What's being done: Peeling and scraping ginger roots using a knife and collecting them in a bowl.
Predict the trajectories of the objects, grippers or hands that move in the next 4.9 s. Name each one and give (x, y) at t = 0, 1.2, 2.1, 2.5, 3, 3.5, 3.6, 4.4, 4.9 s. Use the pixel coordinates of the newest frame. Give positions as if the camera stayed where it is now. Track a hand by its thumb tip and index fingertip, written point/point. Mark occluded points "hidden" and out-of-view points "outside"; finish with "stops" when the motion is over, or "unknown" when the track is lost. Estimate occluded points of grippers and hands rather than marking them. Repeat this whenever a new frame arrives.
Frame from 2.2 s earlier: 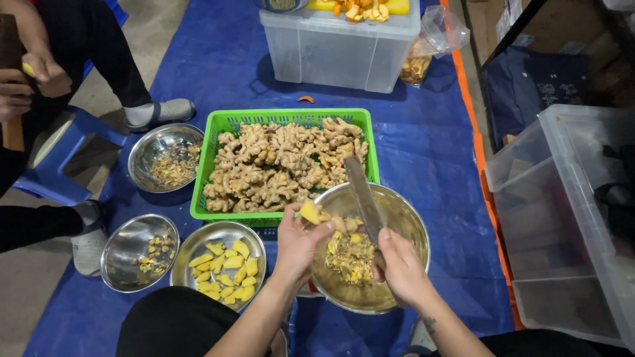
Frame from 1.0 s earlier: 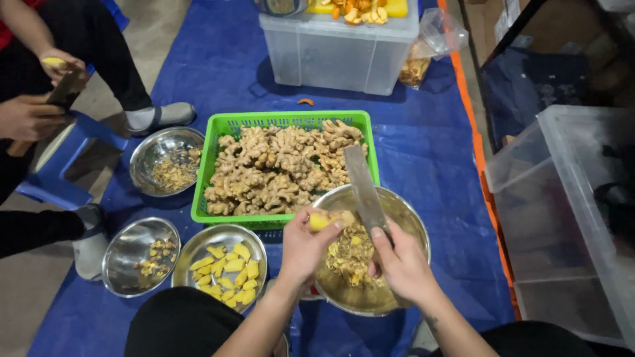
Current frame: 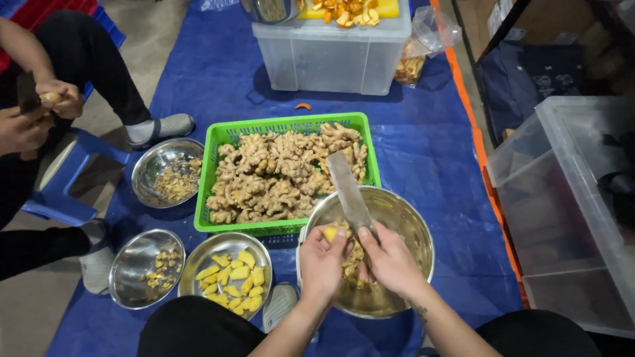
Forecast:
long flat knife with wooden handle: (356, 214) (365, 212) (372, 214) (366, 217) (374, 212) (373, 217) (371, 219) (396, 210) (359, 234)
partly peeled ginger piece: (334, 233) (345, 239) (341, 240) (336, 239) (338, 238) (341, 241) (339, 240) (363, 231) (352, 248)
left hand: (345, 230)/(344, 229) (357, 243)/(352, 239) (350, 236)/(341, 230) (346, 235)/(339, 228) (348, 239)/(339, 228) (354, 245)/(345, 230) (355, 246)/(346, 230) (357, 249)/(352, 227) (359, 251)/(350, 239)
right hand: (360, 229)/(362, 232) (368, 225)/(372, 245) (369, 226)/(369, 249) (371, 230)/(361, 217) (374, 228)/(375, 247) (374, 230)/(377, 254) (376, 229)/(380, 256) (371, 230)/(375, 228) (373, 246)/(369, 218)

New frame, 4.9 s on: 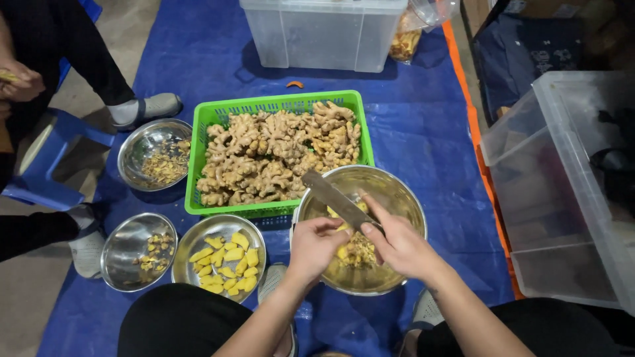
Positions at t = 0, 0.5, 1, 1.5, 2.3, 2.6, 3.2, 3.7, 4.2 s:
long flat knife with wooden handle: (352, 214) (359, 207) (358, 207) (358, 206) (364, 201) (374, 197) hidden hidden hidden
partly peeled ginger piece: (345, 228) (348, 229) (348, 237) (344, 241) (349, 239) (349, 235) (345, 242) stops
right hand: (365, 226)/(362, 197) (367, 222)/(366, 224) (368, 222)/(361, 200) (366, 221)/(360, 194) (370, 216)/(368, 196) (378, 209)/(379, 225) (369, 226)/(357, 200) (370, 224)/(358, 199) (369, 227)/(361, 207)

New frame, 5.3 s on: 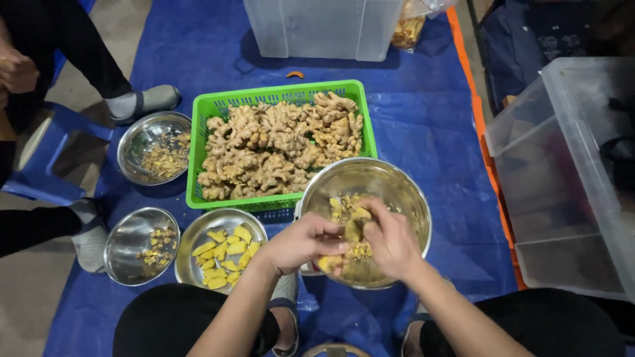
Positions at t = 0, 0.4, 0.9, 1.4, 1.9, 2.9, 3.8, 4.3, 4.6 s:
long flat knife with wooden handle: hidden (369, 196) (351, 204) (361, 196) (363, 192) (374, 179) (368, 186) (380, 180) (387, 187)
partly peeled ginger piece: (347, 238) (335, 213) (342, 231) (344, 223) (342, 223) (355, 219) (351, 210) (359, 216) (347, 222)
left hand: (346, 246)/(354, 244) (345, 223)/(345, 202) (356, 232)/(346, 217) (357, 234)/(348, 218) (352, 232)/(346, 220) (356, 226)/(358, 211) (351, 218)/(359, 212) (356, 223)/(369, 221) (346, 215)/(355, 203)
right hand: (366, 227)/(355, 208) (381, 195)/(368, 225) (365, 220)/(355, 213) (364, 210)/(374, 227) (363, 207)/(377, 230) (372, 198)/(373, 217) (366, 203)/(373, 228) (373, 197)/(367, 214) (379, 203)/(378, 196)

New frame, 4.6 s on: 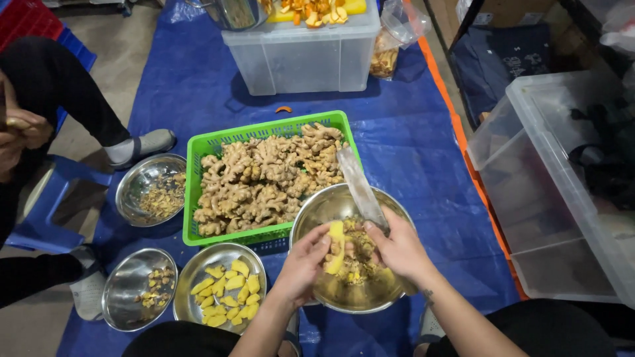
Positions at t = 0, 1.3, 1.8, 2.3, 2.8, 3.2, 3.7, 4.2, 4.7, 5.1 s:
long flat knife with wooden handle: (370, 208) (363, 210) (355, 214) (341, 236) (357, 218) (365, 209) (358, 214) (355, 217) (352, 221) (349, 221)
partly peeled ginger piece: (335, 246) (343, 236) (337, 237) (338, 250) (333, 231) (329, 228) (334, 230) (340, 233) (345, 242) (346, 241)
left hand: (333, 239)/(342, 226) (336, 254)/(332, 236) (339, 249)/(334, 234) (347, 258)/(341, 240) (342, 247)/(324, 225) (336, 242)/(320, 225) (343, 249)/(329, 226) (343, 249)/(331, 223) (347, 251)/(340, 229) (351, 253)/(343, 231)
right hand: (364, 224)/(363, 218) (365, 228)/(368, 234) (362, 235)/(356, 220) (350, 248)/(342, 236) (357, 229)/(360, 235) (368, 227)/(368, 240) (364, 231)/(358, 229) (363, 234)/(356, 213) (362, 234)/(354, 214) (366, 237)/(353, 213)

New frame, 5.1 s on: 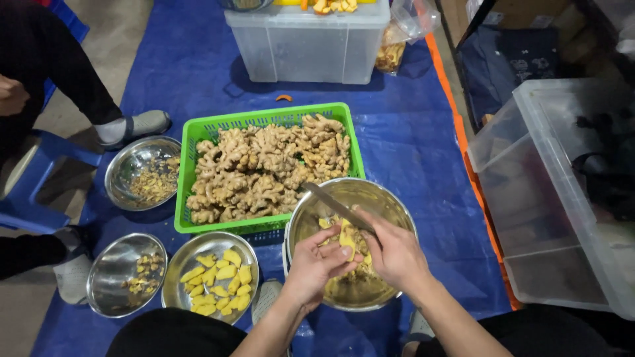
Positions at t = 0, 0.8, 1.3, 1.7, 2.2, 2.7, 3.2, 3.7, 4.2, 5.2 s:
long flat knife with wooden handle: (352, 218) (357, 223) (353, 234) (355, 227) (349, 244) (350, 254) (374, 226) (381, 210) (407, 208) (362, 223)
partly peeled ginger piece: (347, 238) (351, 232) (347, 261) (346, 254) (344, 270) (343, 280) (347, 248) (344, 239) (363, 240) (341, 237)
left hand: (353, 251)/(344, 227) (356, 258)/(352, 220) (351, 280)/(358, 251) (348, 275)/(351, 246) (344, 281)/(357, 251) (334, 289)/(348, 261) (339, 270)/(351, 237) (350, 243)/(342, 221) (346, 258)/(350, 235) (349, 246)/(345, 225)
right hand: (368, 236)/(357, 210) (375, 238)/(369, 209) (363, 258)/(352, 219) (363, 252)/(354, 214) (358, 276)/(348, 229) (350, 285)/(338, 239) (363, 257)/(359, 228) (360, 239)/(363, 245) (383, 226)/(389, 240) (364, 239)/(372, 259)

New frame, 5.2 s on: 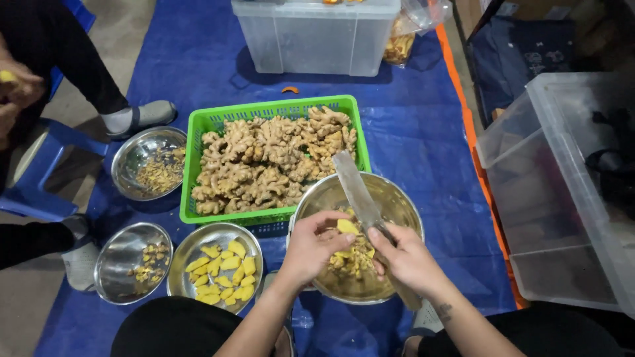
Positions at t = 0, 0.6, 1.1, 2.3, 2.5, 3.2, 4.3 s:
long flat knife with wooden handle: (368, 214) (360, 214) (373, 187) (358, 207) (393, 187) (362, 213) (373, 202)
left hand: (355, 237)/(351, 216) (360, 231)/(357, 229) (359, 227)/(353, 222) (354, 243)/(353, 244) (352, 240)/(353, 244) (351, 234)/(344, 224) (356, 234)/(347, 217)
right hand: (370, 231)/(378, 250) (369, 233)/(360, 209) (369, 206)/(366, 215) (362, 221)/(366, 234) (382, 205)/(374, 215) (359, 224)/(356, 245) (356, 221)/(365, 239)

